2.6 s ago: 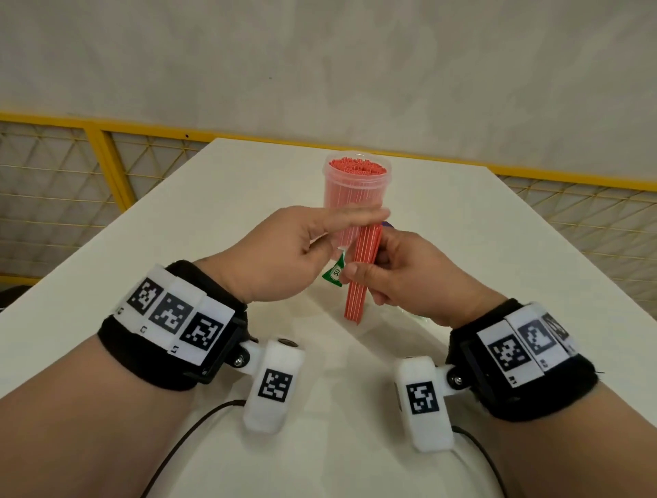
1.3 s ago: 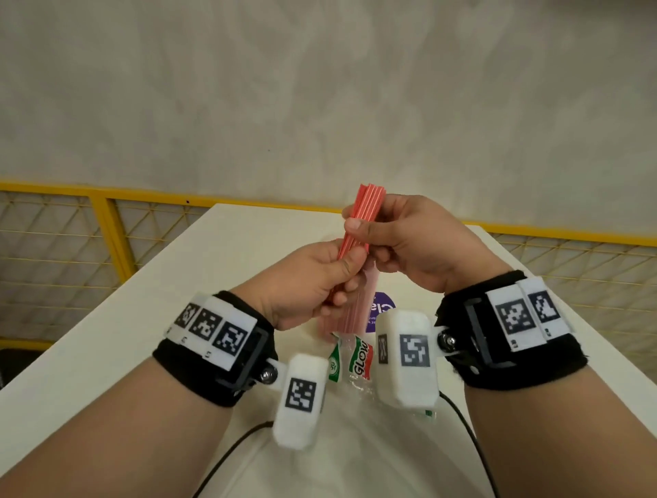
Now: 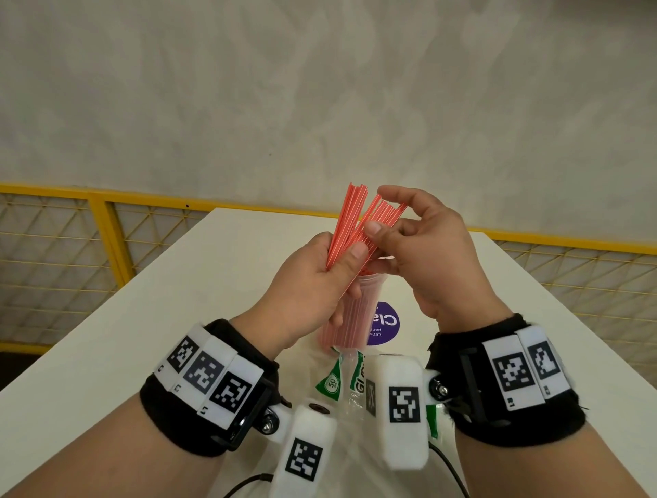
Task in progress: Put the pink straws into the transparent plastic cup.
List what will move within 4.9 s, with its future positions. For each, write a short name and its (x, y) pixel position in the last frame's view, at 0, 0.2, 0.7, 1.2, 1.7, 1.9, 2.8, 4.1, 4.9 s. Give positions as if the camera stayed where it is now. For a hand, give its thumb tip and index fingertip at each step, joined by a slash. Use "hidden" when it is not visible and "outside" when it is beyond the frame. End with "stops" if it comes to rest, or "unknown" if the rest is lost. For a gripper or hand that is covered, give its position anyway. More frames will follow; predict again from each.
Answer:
bunch of pink straws: (350, 234) (346, 232) (338, 231) (328, 227) (326, 228) (325, 228) (319, 225) (350, 247) (340, 238)
left hand: (362, 238)/(361, 249) (356, 233)/(361, 243) (351, 237)/(347, 243) (333, 230)/(333, 239) (332, 230)/(332, 238) (331, 230)/(332, 238) (325, 225)/(333, 238) (360, 254)/(353, 259) (348, 248)/(346, 256)
right hand: (365, 223)/(375, 190) (367, 220)/(377, 189) (425, 198)/(444, 176) (405, 208)/(412, 183) (407, 209)/(414, 180) (412, 209)/(419, 181) (357, 252)/(351, 258) (448, 196)/(460, 183) (425, 205)/(430, 187)

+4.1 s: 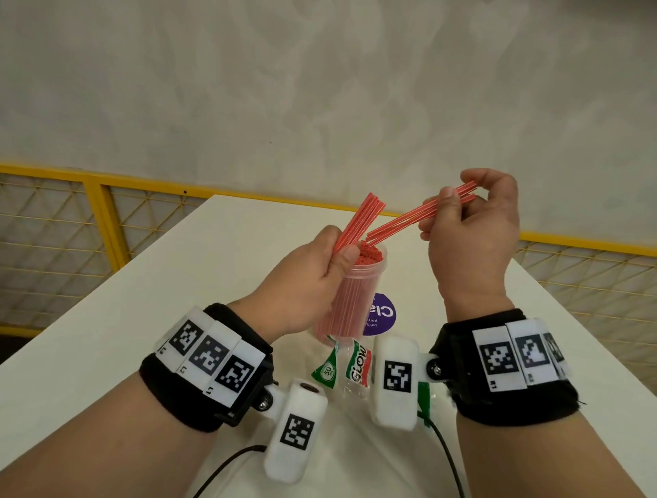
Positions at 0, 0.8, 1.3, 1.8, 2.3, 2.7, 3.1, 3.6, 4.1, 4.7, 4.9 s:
bunch of pink straws: (350, 236) (340, 227) (339, 227) (321, 216) (318, 215) (323, 213) (342, 219) (334, 214) (346, 231) (337, 224) (315, 210)
left hand: (360, 243)/(352, 248) (348, 237)/(346, 245) (347, 236)/(349, 245) (330, 222)/(332, 237) (325, 218)/(330, 236) (332, 216)/(342, 237) (354, 220)/(363, 245) (348, 217)/(358, 227) (356, 240)/(354, 246) (348, 237)/(344, 243) (325, 221)/(327, 231)
right hand: (450, 187)/(464, 174) (427, 196)/(433, 177) (424, 193)/(433, 174) (357, 235)/(349, 228) (362, 225)/(352, 222) (366, 204)/(369, 189) (358, 211)/(373, 185) (358, 211)/(375, 178) (428, 192)/(455, 161) (387, 211)/(398, 179) (357, 243)/(346, 239)

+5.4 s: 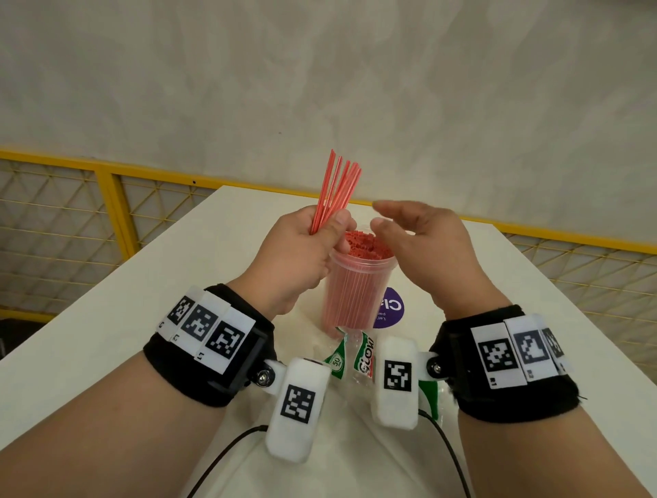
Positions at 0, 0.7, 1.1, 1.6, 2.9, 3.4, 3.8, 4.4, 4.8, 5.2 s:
bunch of pink straws: (331, 201) (347, 207) (334, 199) (358, 217) (348, 204) (362, 208) (362, 210) (331, 204) (354, 219) (329, 204)
left hand: (341, 207)/(353, 224) (356, 205)/(368, 232) (338, 200)/(351, 226) (362, 229)/(362, 241) (349, 209)/(365, 237) (362, 215)/(381, 238) (362, 214)/(380, 232) (340, 207)/(352, 237) (362, 228)/(363, 246) (339, 209)/(349, 232)
right hand: (375, 216)/(369, 201) (374, 205)/(389, 175) (395, 192)/(414, 164) (444, 188)/(467, 160) (374, 210)/(370, 195) (369, 202)/(388, 167) (372, 200)/(393, 162) (431, 180)/(453, 155) (430, 189)/(452, 162) (384, 208)/(378, 183)

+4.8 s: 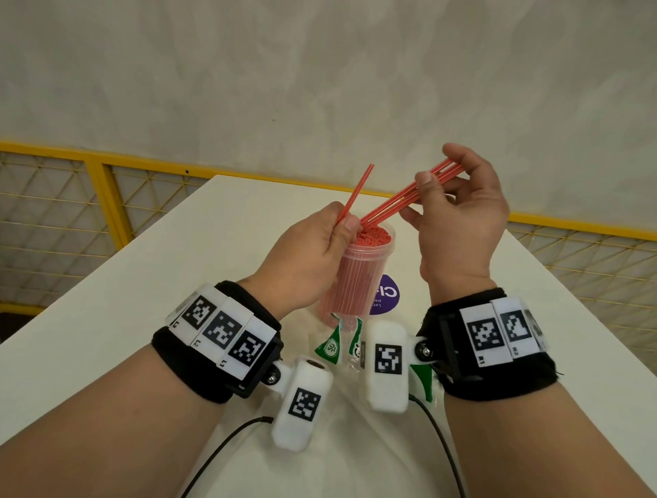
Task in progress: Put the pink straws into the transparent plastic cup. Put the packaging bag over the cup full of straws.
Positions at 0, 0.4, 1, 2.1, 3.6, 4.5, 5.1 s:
bunch of pink straws: (348, 204) (322, 189) (327, 184) (435, 183) hidden hidden hidden
clear and green packaging bag: (357, 351) (357, 351) (357, 351) (357, 351) (357, 351) (383, 420) (380, 456)
left hand: (356, 213)/(357, 232) (333, 194)/(342, 218) (335, 193)/(348, 218) (368, 271)/(372, 228) (367, 272)/(345, 227) (350, 323)/(329, 340) (337, 285)/(350, 272)
right hand: (424, 173)/(446, 144) (378, 193)/(372, 167) (366, 193)/(358, 177) (450, 151)/(466, 136) (372, 224)/(350, 218) (363, 330)/(366, 307) (360, 309)/(365, 326)

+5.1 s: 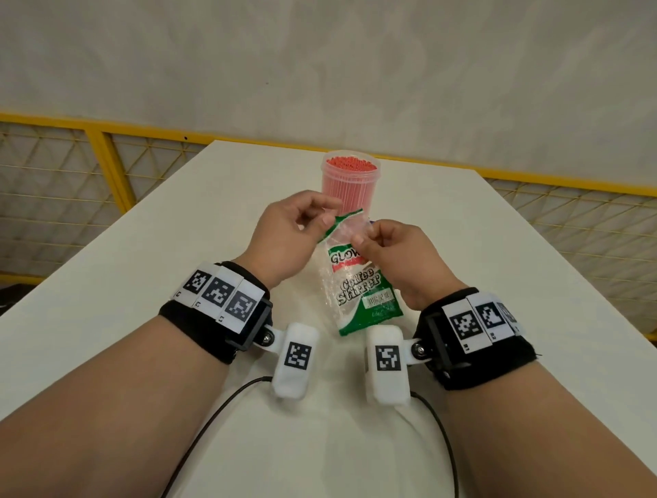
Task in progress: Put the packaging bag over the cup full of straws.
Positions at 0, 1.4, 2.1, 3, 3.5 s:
clear and green packaging bag: (356, 273) (361, 221) (370, 218) (486, 274) (498, 255)
left hand: (331, 215)/(341, 202) (341, 261)/(352, 222) (353, 264)/(360, 214) (396, 319)/(405, 292) (396, 318)/(405, 295)
right hand: (351, 235)/(354, 247) (373, 246)/(371, 211) (385, 255)/(397, 198) (495, 272)/(483, 252) (498, 276)/(488, 270)

